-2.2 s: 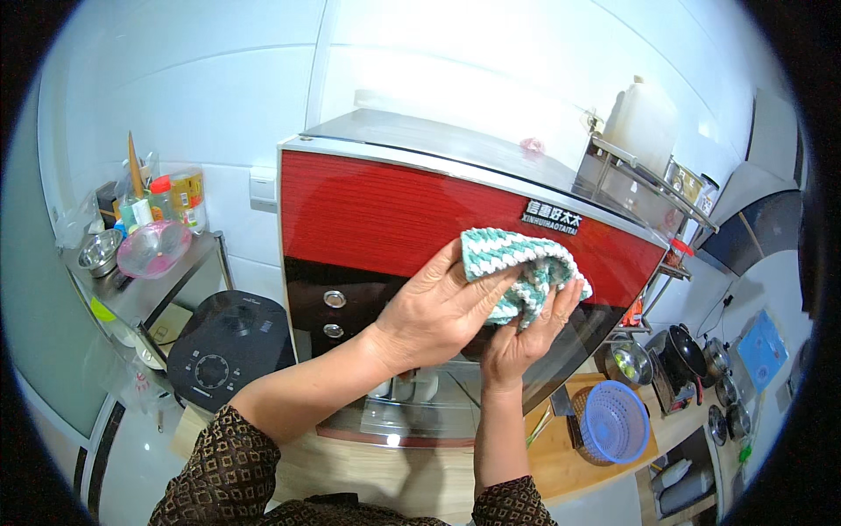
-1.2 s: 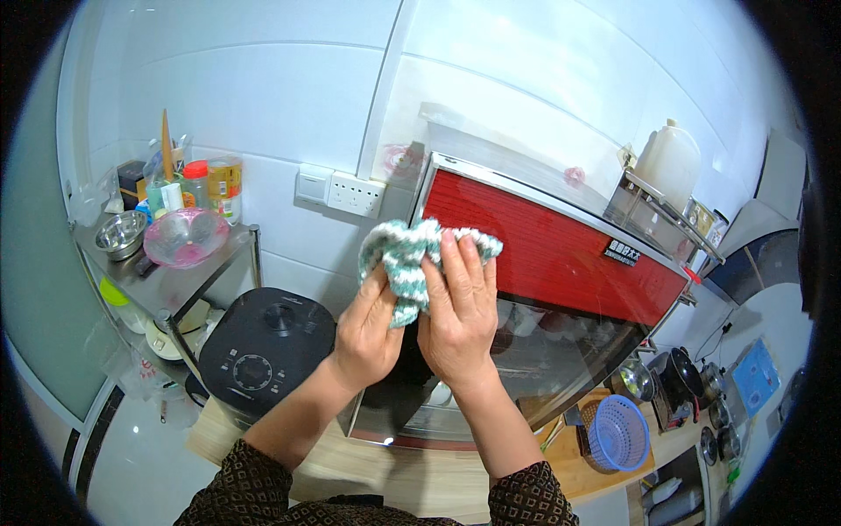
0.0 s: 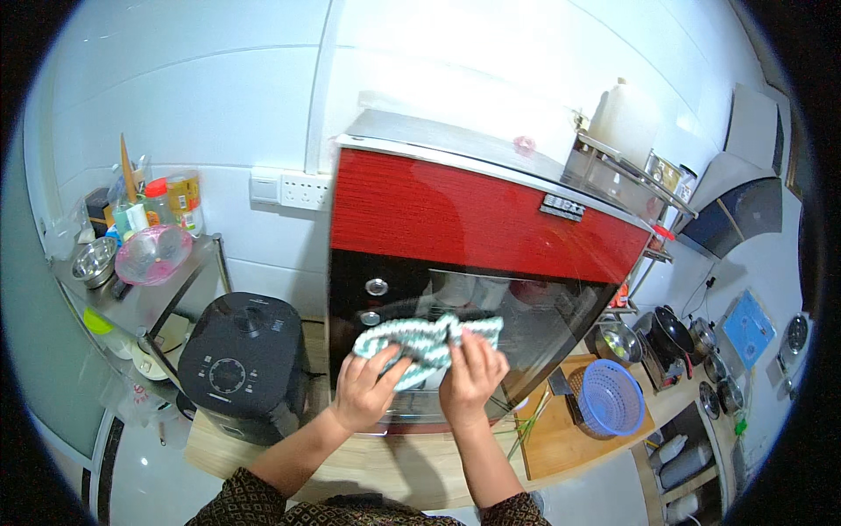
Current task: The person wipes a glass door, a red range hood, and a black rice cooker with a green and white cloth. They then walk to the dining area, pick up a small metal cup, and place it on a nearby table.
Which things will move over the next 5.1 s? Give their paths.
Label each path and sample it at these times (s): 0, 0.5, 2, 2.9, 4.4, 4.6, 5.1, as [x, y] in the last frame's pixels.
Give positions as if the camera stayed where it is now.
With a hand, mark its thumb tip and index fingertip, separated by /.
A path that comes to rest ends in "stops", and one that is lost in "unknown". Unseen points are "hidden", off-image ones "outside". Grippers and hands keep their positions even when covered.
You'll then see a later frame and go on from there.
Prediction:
green and white cloth: [424, 345] [519, 325] [361, 379] [352, 405] [374, 323] [378, 327] [393, 335]
left hand: [388, 382]/[403, 361] [499, 356]/[510, 336] [340, 396]/[343, 384] [340, 417]/[341, 405] [360, 365]/[352, 320] [363, 367]/[354, 321] [376, 377]/[366, 332]
right hand: [451, 357]/[449, 346] [533, 333]/[538, 322] [376, 411]/[386, 390] [377, 424]/[366, 411] [396, 342]/[387, 320] [400, 347]/[390, 320] [416, 345]/[406, 321]

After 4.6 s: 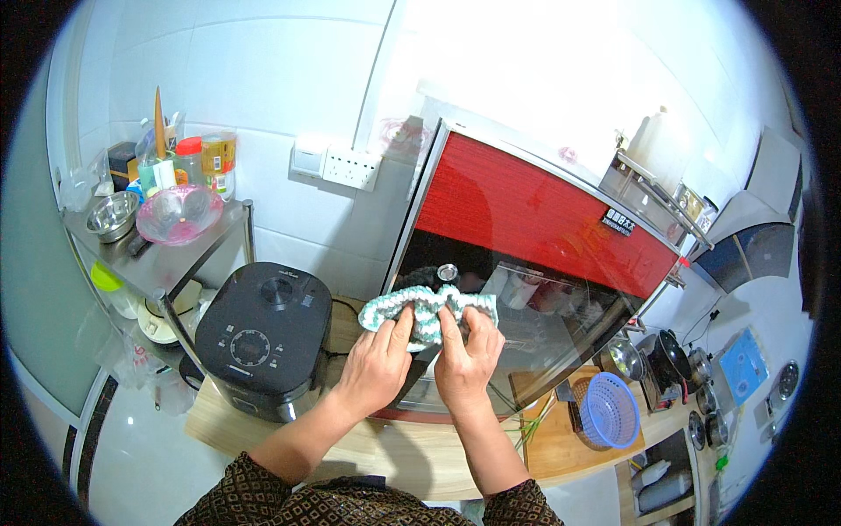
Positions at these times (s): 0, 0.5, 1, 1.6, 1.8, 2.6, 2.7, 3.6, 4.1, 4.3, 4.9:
green and white cloth: [427, 312] [439, 321] [455, 293] [440, 314] [430, 347] [449, 327] [456, 323] [507, 328] [557, 301] [580, 284] [531, 370]
left hand: [404, 351]/[405, 303] [414, 362]/[414, 316] [425, 340]/[422, 288] [415, 359]/[413, 314] [410, 377]/[413, 339] [427, 366]/[431, 322] [434, 362]/[438, 318] [476, 364]/[493, 319] [524, 357]/[539, 317] [552, 339]/[578, 301] [513, 387]/[533, 370]
right hand: [445, 334]/[441, 306] [459, 333]/[456, 309] [478, 313]/[483, 283] [457, 325]/[455, 306] [444, 360]/[439, 346] [460, 347]/[458, 327] [467, 345]/[465, 322] [520, 346]/[522, 324] [564, 312]/[565, 293] [593, 297]/[598, 276] [532, 389]/[546, 369]

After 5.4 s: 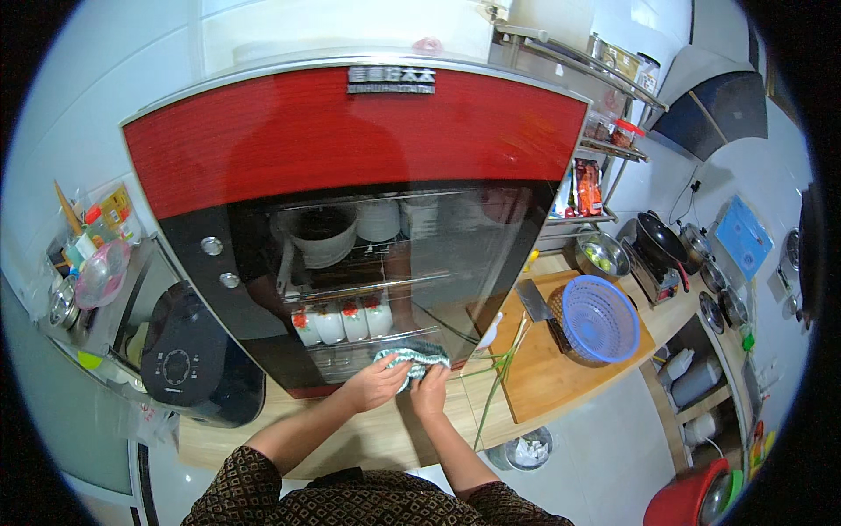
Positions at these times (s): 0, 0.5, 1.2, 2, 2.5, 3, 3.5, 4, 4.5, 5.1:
green and white cloth: [413, 362] [325, 374] [316, 376] [307, 358] [313, 329] [331, 262] [368, 284] [411, 193] [407, 255] [224, 165]
left hand: [393, 385]/[404, 370] [305, 393]/[312, 380] [303, 390]/[306, 381] [294, 375]/[296, 364] [299, 360]/[300, 348] [317, 321]/[323, 293] [343, 328]/[350, 303] [382, 254]/[393, 217] [363, 298]/[378, 271] [195, 221]/[200, 192]
right hand: [417, 378]/[430, 367] [340, 387]/[349, 376] [325, 387]/[318, 373] [335, 369]/[325, 358] [337, 343]/[320, 326] [351, 275]/[342, 252] [382, 298]/[374, 282] [441, 215]/[434, 177] [422, 288]/[426, 257] [252, 204]/[222, 159]

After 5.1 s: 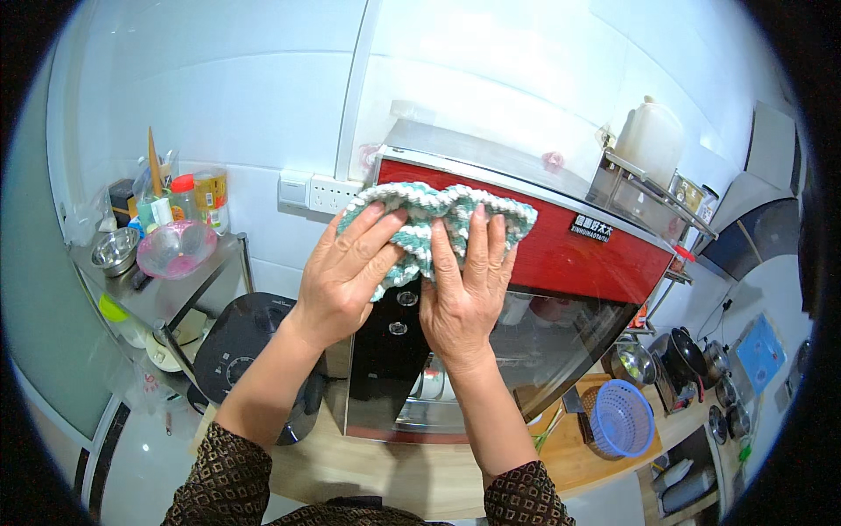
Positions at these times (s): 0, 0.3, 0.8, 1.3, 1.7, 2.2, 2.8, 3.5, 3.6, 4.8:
green and white cloth: [427, 229] [385, 276] [371, 376] [372, 351] [375, 391] [383, 308] [473, 257] [564, 314] [562, 320] [375, 403]
left hand: [380, 265]/[396, 243] [364, 321]/[356, 290] [369, 407]/[354, 380] [362, 385]/[355, 356] [360, 415]/[364, 395] [368, 341]/[362, 309] [442, 304]/[465, 279] [545, 346]/[559, 325] [539, 352]/[554, 331] [361, 416]/[360, 405]
right hand: [434, 269]/[431, 225] [378, 311]/[373, 280] [366, 402]/[360, 383] [372, 377]/[369, 361] [388, 413]/[384, 400] [387, 332]/[389, 314] [503, 285]/[500, 269] [577, 332]/[586, 319] [571, 341]/[581, 326] [382, 415]/[384, 403]

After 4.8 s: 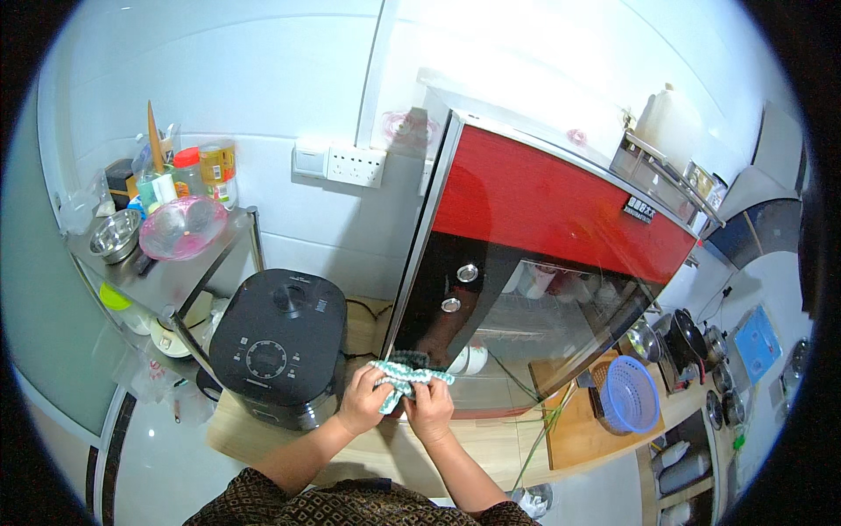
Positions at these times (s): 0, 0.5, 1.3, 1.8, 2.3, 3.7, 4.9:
green and white cloth: [405, 380] [432, 363] [503, 336] [479, 388] [491, 361] [307, 322] [259, 337]
left hand: [391, 394]/[391, 384] [406, 385]/[412, 372] [474, 367]/[484, 350] [467, 400]/[471, 391] [475, 378]/[480, 366] [306, 343]/[299, 319] [259, 361]/[243, 338]
right hand: [410, 392]/[414, 380] [448, 376]/[451, 366] [513, 361]/[518, 343] [490, 402]/[488, 391] [490, 378]/[497, 360] [312, 342]/[314, 318] [265, 357]/[257, 335]

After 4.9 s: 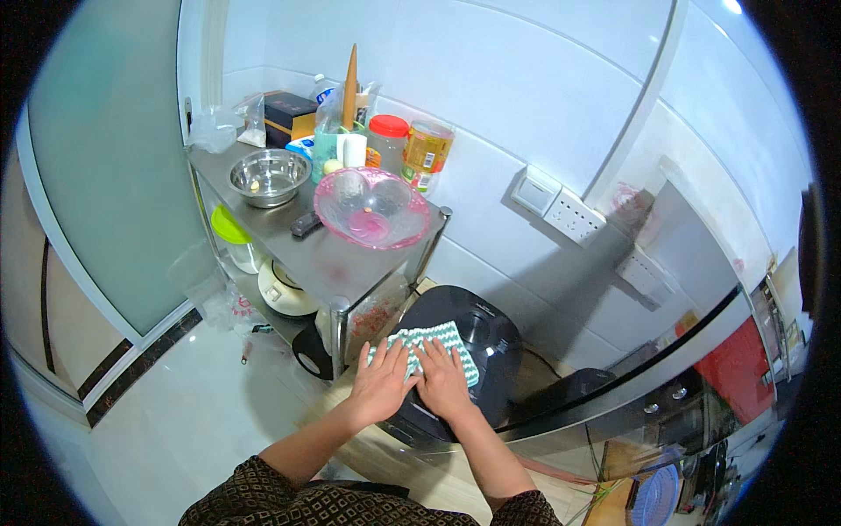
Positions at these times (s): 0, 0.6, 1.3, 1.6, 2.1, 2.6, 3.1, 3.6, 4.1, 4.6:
green and white cloth: [420, 352] [451, 305] [458, 377] [429, 404] [418, 340] [425, 391] [469, 372] [484, 350] [456, 416] [415, 382]
left hand: [415, 378]/[404, 348] [448, 339]/[446, 306] [435, 399]/[445, 373] [405, 434]/[410, 406] [418, 381]/[404, 347] [413, 442]/[407, 398] [461, 406]/[460, 367] [487, 379]/[483, 342] [433, 442]/[448, 412] [379, 371]/[391, 359]
right hand: [416, 373]/[416, 347] [455, 316]/[457, 300] [451, 397]/[459, 375] [416, 429]/[422, 408] [410, 351]/[414, 338] [415, 404]/[424, 393] [465, 376]/[480, 355] [489, 341]/[502, 327] [454, 427]/[475, 410] [383, 397]/[400, 371]

